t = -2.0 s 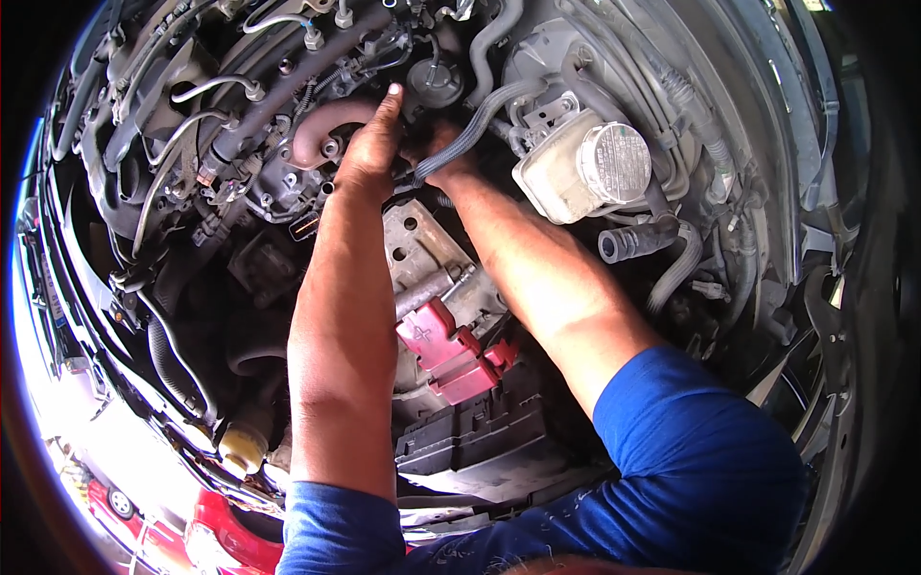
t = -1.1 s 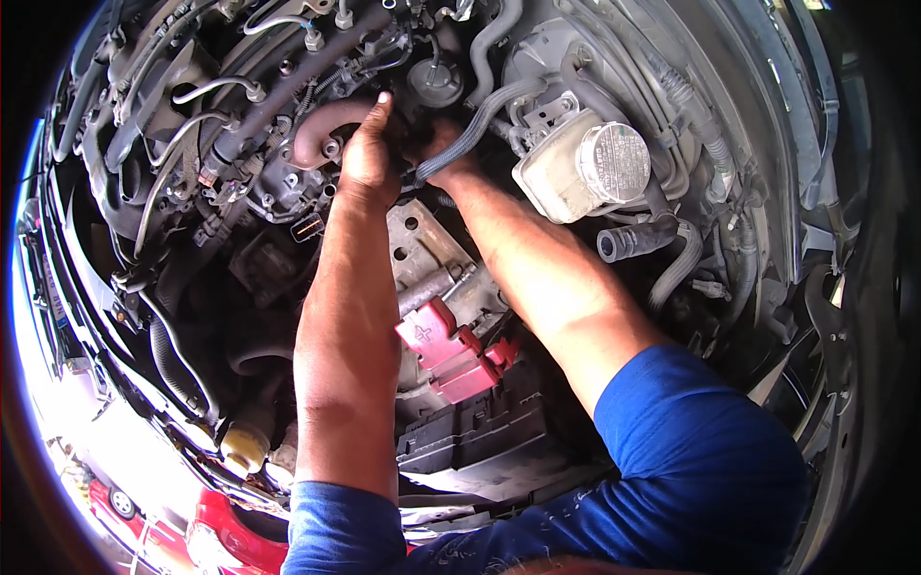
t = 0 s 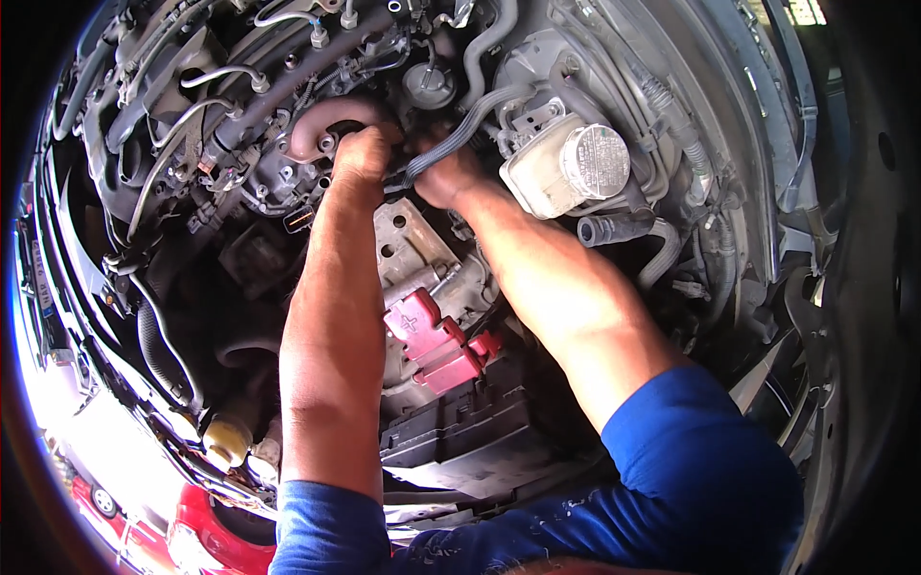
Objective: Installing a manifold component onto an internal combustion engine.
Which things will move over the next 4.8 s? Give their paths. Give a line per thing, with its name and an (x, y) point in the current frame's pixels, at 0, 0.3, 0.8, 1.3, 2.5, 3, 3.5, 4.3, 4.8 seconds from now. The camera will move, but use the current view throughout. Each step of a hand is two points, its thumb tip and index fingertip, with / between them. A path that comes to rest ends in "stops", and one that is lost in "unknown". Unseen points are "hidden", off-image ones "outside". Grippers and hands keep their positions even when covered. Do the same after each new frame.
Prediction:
left hand: (401, 120)/(398, 134) (409, 107)/(403, 135) (412, 90)/(415, 123) (420, 99)/(418, 127) (418, 102)/(390, 123) (418, 104)/(386, 121) (413, 103)/(382, 116) (415, 105)/(388, 117) (415, 96)/(407, 126)
right hand: (416, 161)/(417, 146) (418, 172)/(414, 161) (413, 174)/(412, 167) (417, 174)/(415, 169) (415, 183)/(419, 173) (414, 187)/(418, 171) (414, 185)/(418, 171) (419, 181)/(420, 168) (419, 175)/(419, 164)

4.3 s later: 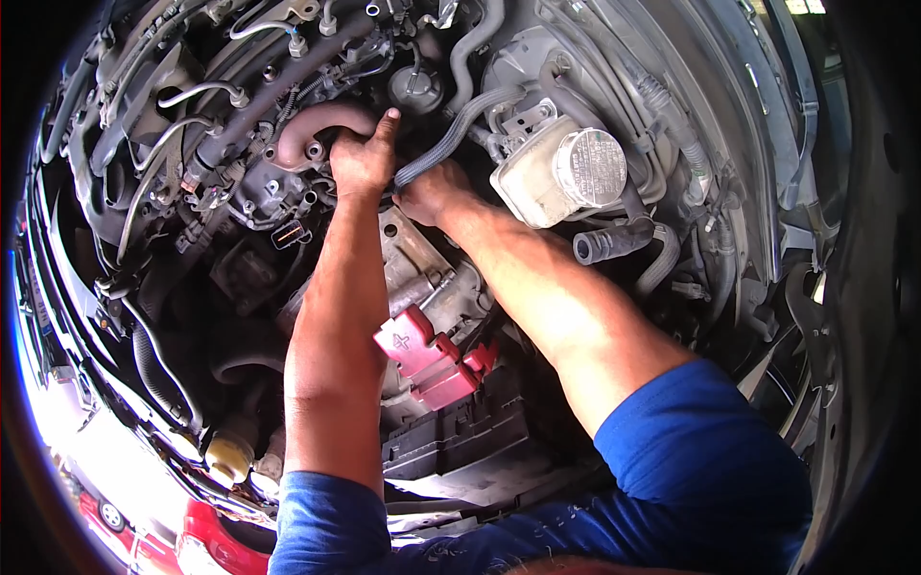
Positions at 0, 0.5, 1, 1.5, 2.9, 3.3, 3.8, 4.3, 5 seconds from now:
left hand: (393, 113)/(366, 127) (392, 104)/(386, 135) (378, 123)/(379, 130) (385, 97)/(401, 136) (379, 149)/(378, 157) (387, 152)/(372, 152) (395, 148)/(361, 147) (403, 150)/(359, 143) (400, 145)/(370, 150)
right hand: (401, 190)/(402, 177) (401, 184)/(401, 173) (403, 184)/(400, 167) (402, 179)/(396, 156) (398, 186)/(396, 161) (391, 181)/(393, 164) (394, 181)/(397, 160) stops

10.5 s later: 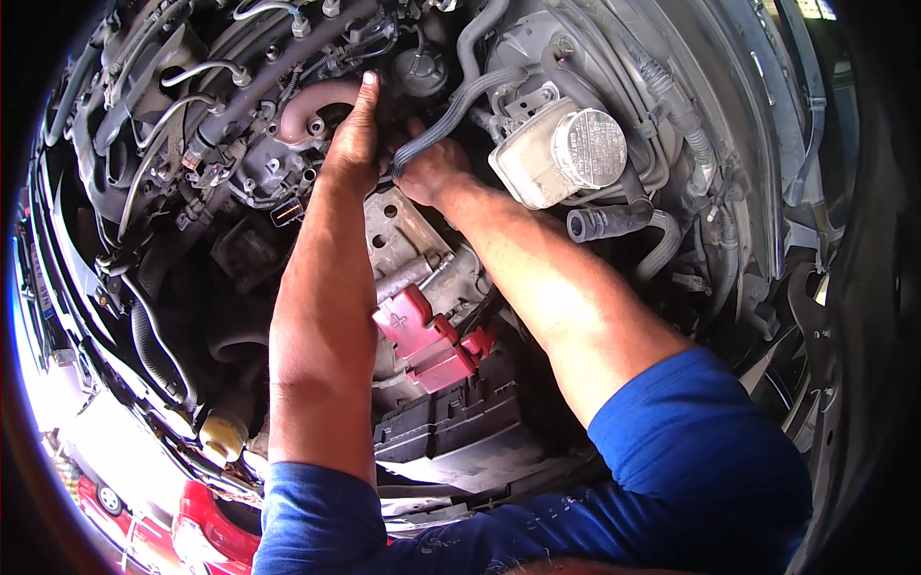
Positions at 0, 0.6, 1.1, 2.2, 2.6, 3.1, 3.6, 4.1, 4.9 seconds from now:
left hand: (361, 80)/(396, 105) (362, 78)/(395, 107) (366, 78)/(399, 106) (355, 85)/(383, 109) (366, 78)/(393, 107) (359, 79)/(390, 106) (366, 82)/(388, 107) (397, 84)/(367, 108) (398, 104)/(365, 113)

